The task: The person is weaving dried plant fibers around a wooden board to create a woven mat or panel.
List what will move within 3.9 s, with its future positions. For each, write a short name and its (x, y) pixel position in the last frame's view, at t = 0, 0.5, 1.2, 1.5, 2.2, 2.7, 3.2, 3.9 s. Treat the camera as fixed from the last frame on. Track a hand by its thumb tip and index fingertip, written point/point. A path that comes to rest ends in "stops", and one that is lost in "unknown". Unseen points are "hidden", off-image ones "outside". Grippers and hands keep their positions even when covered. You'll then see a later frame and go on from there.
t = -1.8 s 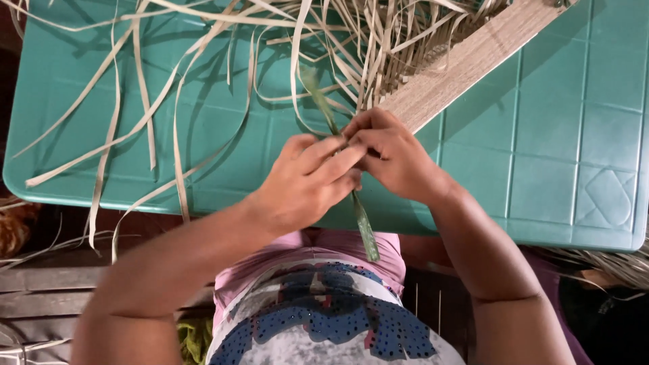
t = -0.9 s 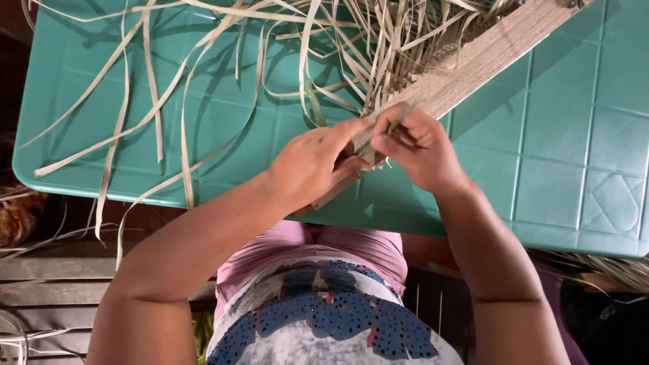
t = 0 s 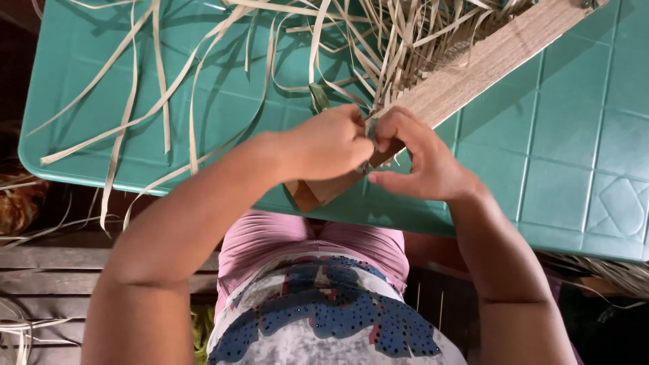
green leaf tying strip: (368, 137) (368, 135) (365, 146) (362, 149) (361, 149) (359, 150) (355, 149) (351, 140)
left hand: (366, 145)/(349, 160) (351, 141)/(334, 148) (350, 142)/(352, 154) (357, 141)/(362, 146) (356, 136)/(341, 129) (354, 129)/(330, 129) (353, 128)/(333, 131) (361, 158)/(346, 160)
right hand: (367, 174)/(380, 146) (355, 161)/(357, 154) (375, 140)/(374, 151) (378, 171)/(375, 167) (373, 182)/(367, 184) (364, 183)/(357, 181) (363, 175)/(352, 179) (372, 144)/(365, 125)

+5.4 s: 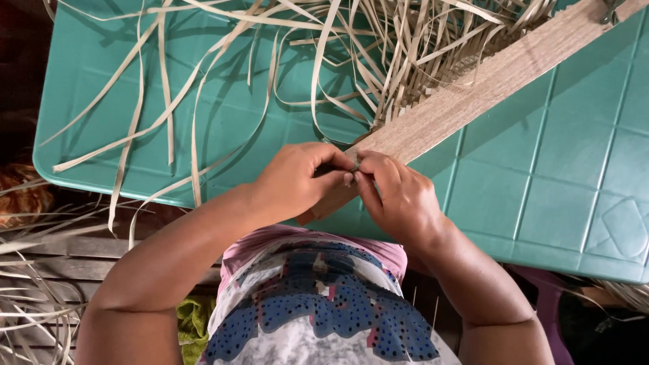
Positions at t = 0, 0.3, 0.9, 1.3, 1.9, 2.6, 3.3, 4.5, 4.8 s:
wooden boards clamping a woven fiber panel: (479, 89) (479, 89) (479, 89) (479, 89) (479, 89) (479, 89) (469, 113) (457, 56) outside
green leaf tying strip: (355, 165) (350, 165) (346, 162) (346, 164) (358, 174) (358, 174) (358, 174) (384, 218) (547, 157)
left hand: (347, 174)/(353, 169) (338, 161)/(341, 152) (325, 146)/(332, 143) (324, 152)/(327, 150) (341, 156)/(360, 130) (305, 238)/(330, 183) (391, 200)/(408, 151) (453, 152)/(450, 54) (433, 254)/(446, 259)
right hand: (354, 172)/(362, 173) (358, 171)/(361, 172) (365, 177)/(362, 180) (367, 176)/(367, 176) (381, 186)/(382, 180) (434, 188)/(438, 140) (415, 179)/(422, 113) (483, 35)/outside outside

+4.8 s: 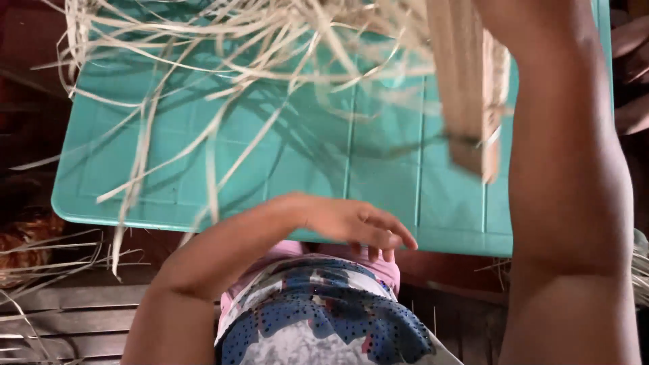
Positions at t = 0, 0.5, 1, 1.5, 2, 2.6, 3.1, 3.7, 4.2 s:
wooden boards clamping a woven fiber panel: (456, 30) (353, 142) (379, 123) (373, 123) (371, 127) (352, 138) (349, 137) (346, 141) hidden
green leaf tying strip: (461, 139) (214, 232) (279, 183) (267, 186) (241, 178) (239, 182) (240, 182) (240, 185) hidden
left hand: (394, 230)/(410, 238) (334, 88)/(361, 99) (330, 176)/(341, 199) (342, 223)/(345, 197) (304, 170)/(319, 158) (308, 186)/(313, 176) (312, 186)/(311, 179) (329, 196)/(310, 157) (350, 177)/(359, 157)
right hand: (422, 7)/outside (373, 136)/(366, 149) (407, 117)/(404, 128) (382, 122)/(383, 134) (368, 130)/(358, 135) (366, 135)/(348, 127) (362, 136)/(349, 119) (363, 135)/(351, 123) unknown

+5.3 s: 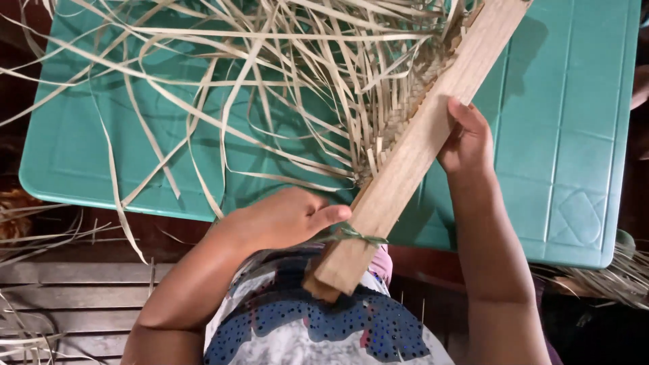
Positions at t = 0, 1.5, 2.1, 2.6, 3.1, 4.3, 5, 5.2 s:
wooden boards clamping a woven fiber panel: (431, 122) (408, 111) (418, 112) (424, 117) (414, 118) (409, 123) (421, 112) (420, 105)
green leaf tying strip: (360, 236) (326, 235) (343, 240) (352, 247) (334, 240) (340, 227) (329, 225) (334, 224)
left hand: (343, 205)/(316, 227) (348, 217)/(335, 193) (363, 212)/(355, 170) (378, 219)/(368, 172) (354, 212)/(350, 180) (327, 192)/(333, 176) (286, 192)/(296, 164) (310, 185)/(318, 166)
right hand: (452, 101)/(448, 96) (419, 115)/(460, 76) (425, 127)/(458, 86) (430, 140)/(473, 93) (411, 126)/(421, 94) (389, 122)/(400, 96) (392, 132)/(389, 111) (389, 150)/(382, 139)

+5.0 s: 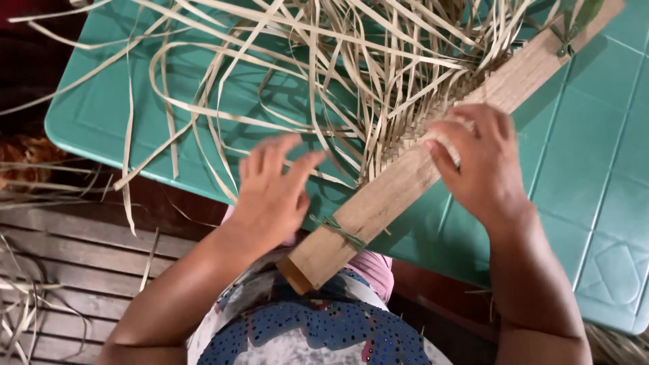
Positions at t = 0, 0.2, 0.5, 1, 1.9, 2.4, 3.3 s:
left hand: (304, 189)/(321, 162) (331, 187)/(344, 168) (345, 180)/(350, 172) (351, 153)/(335, 165) (366, 161)/(347, 157) (355, 158)/(350, 148) (358, 134)/(362, 137)
right hand: (429, 147)/(430, 124) (422, 165)/(417, 152) (467, 236)/(464, 217) unknown

